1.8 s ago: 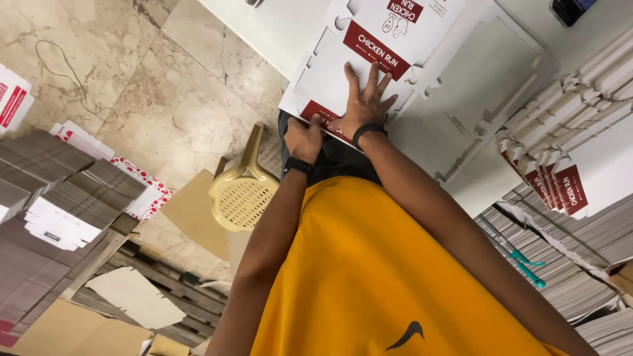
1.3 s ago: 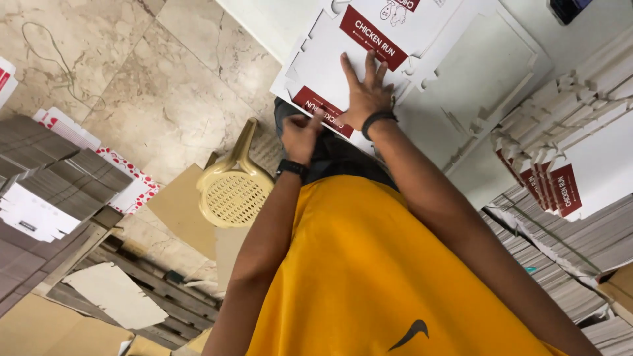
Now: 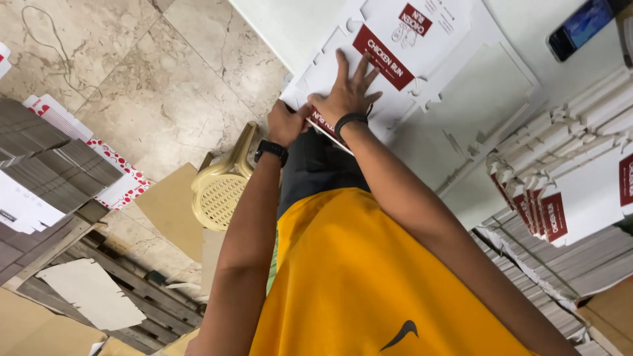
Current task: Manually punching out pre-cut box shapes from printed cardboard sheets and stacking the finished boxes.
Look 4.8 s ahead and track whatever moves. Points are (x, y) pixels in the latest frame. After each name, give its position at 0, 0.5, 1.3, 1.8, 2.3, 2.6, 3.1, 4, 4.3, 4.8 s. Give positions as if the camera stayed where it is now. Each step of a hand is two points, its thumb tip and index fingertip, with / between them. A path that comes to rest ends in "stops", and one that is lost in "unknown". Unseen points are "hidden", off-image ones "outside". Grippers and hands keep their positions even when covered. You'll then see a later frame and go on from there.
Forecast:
left hand: (311, 104)/(306, 119) (302, 101)/(293, 111) (313, 68)/(296, 70) (312, 75)/(298, 71) (304, 94)/(283, 78) (304, 99)/(293, 83) (305, 90)/(292, 82) (312, 103)/(304, 83) (304, 91)/(291, 65) (323, 108)/(351, 50)
right hand: (315, 100)/(340, 52) (299, 100)/(339, 47) (307, 77)/(362, 46) (315, 74)/(358, 46) (311, 92)/(356, 46) (312, 93)/(355, 45) (331, 93)/(354, 43) (314, 94)/(358, 44) (329, 91)/(355, 70) (370, 146)/(354, 153)

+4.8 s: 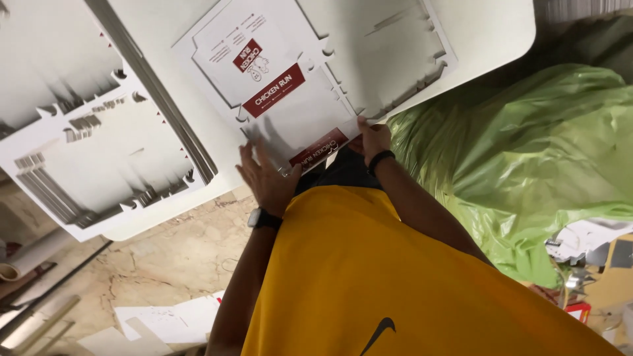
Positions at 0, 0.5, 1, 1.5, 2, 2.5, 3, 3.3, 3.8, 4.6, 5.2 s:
white cardboard offcut frames: (319, 51) (323, 64) (324, 66) (322, 67) (323, 70) (325, 66) (321, 68) (320, 68) (323, 65) (326, 51) (314, 62)
left hand: (298, 169)/(258, 137) (328, 147)/(314, 89) (333, 144)/(316, 86) (337, 143)/(314, 89) (332, 145)/(314, 89) (332, 143)/(316, 87) (348, 143)/(313, 87) (346, 146)/(313, 88) (346, 145)/(314, 85) (346, 146)/(314, 85) (248, 128)/(237, 100)
right hand: (360, 115)/(364, 128) (362, 131)/(354, 143) (370, 135)/(354, 144) (366, 136)/(352, 144) (366, 133)/(356, 147) (370, 127)/(354, 141) (355, 130)/(357, 140) (356, 133)/(352, 140) (358, 123)/(356, 149) (362, 121)/(371, 152) (352, 119)/(353, 155)

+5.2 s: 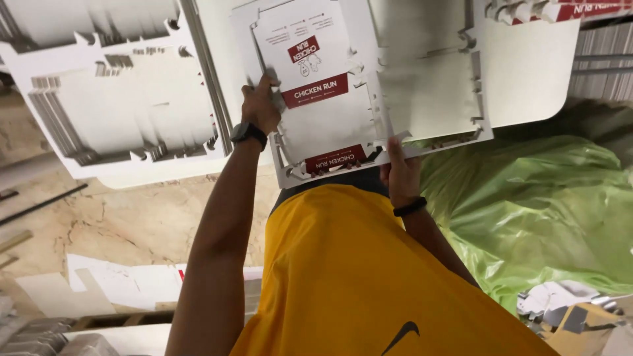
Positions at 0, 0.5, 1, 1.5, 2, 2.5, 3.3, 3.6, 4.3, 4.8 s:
white cardboard offcut frames: (368, 71) (366, 68) (362, 63) (387, 56) (372, 100) (280, 151) (71, 109) (69, 68) (98, 55) (102, 54)
left hand: (278, 114)/(278, 85) (271, 116)/(271, 86) (267, 93)/(275, 66) (352, 130)/(364, 101) (309, 219)/(324, 191) (152, 311)/(141, 284) (83, 261)/(63, 241) (96, 216)/(75, 200) (150, 171)/(129, 162) (154, 154)/(138, 153)
right hand: (393, 135)/(383, 169) (396, 137)/(384, 167) (403, 158)/(402, 169) (444, 75)/(441, 43) (471, 97)/(467, 67) (450, 86)/(437, 57) outside outside outside outside

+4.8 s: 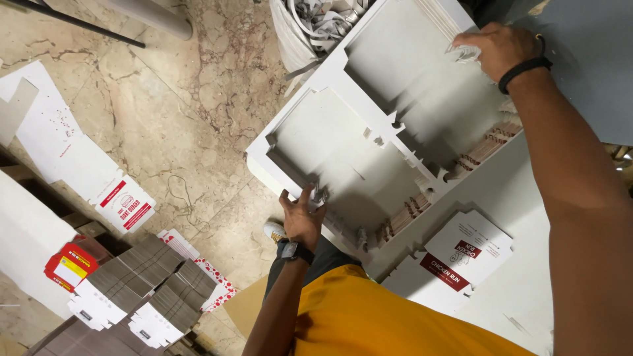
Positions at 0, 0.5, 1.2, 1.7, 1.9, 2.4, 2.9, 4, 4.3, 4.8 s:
left hand: (326, 206)/(311, 185) (247, 285)/(269, 264) outside outside outside outside outside outside outside outside
right hand: (491, 52)/(456, 43) (461, 121)/(472, 95) outside outside outside outside outside outside outside outside

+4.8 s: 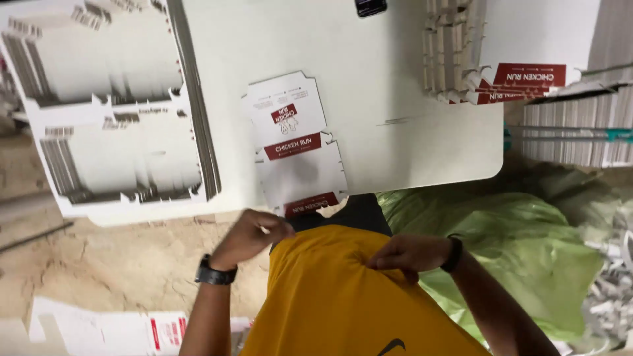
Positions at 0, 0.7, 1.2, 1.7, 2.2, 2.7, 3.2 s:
left hand: (293, 228)/(288, 241) (378, 234)/(376, 246) (400, 237)/(404, 244) (410, 255)/(411, 264) (394, 259)/(404, 258) (381, 250)/(389, 248) (356, 234)/(363, 232)
right hand: (377, 266)/(364, 271) (459, 231)/(454, 245) (486, 229)/(474, 240) (499, 207)/(484, 220) (478, 232)/(468, 245) (473, 236)/(460, 246) (462, 236)/(444, 243)

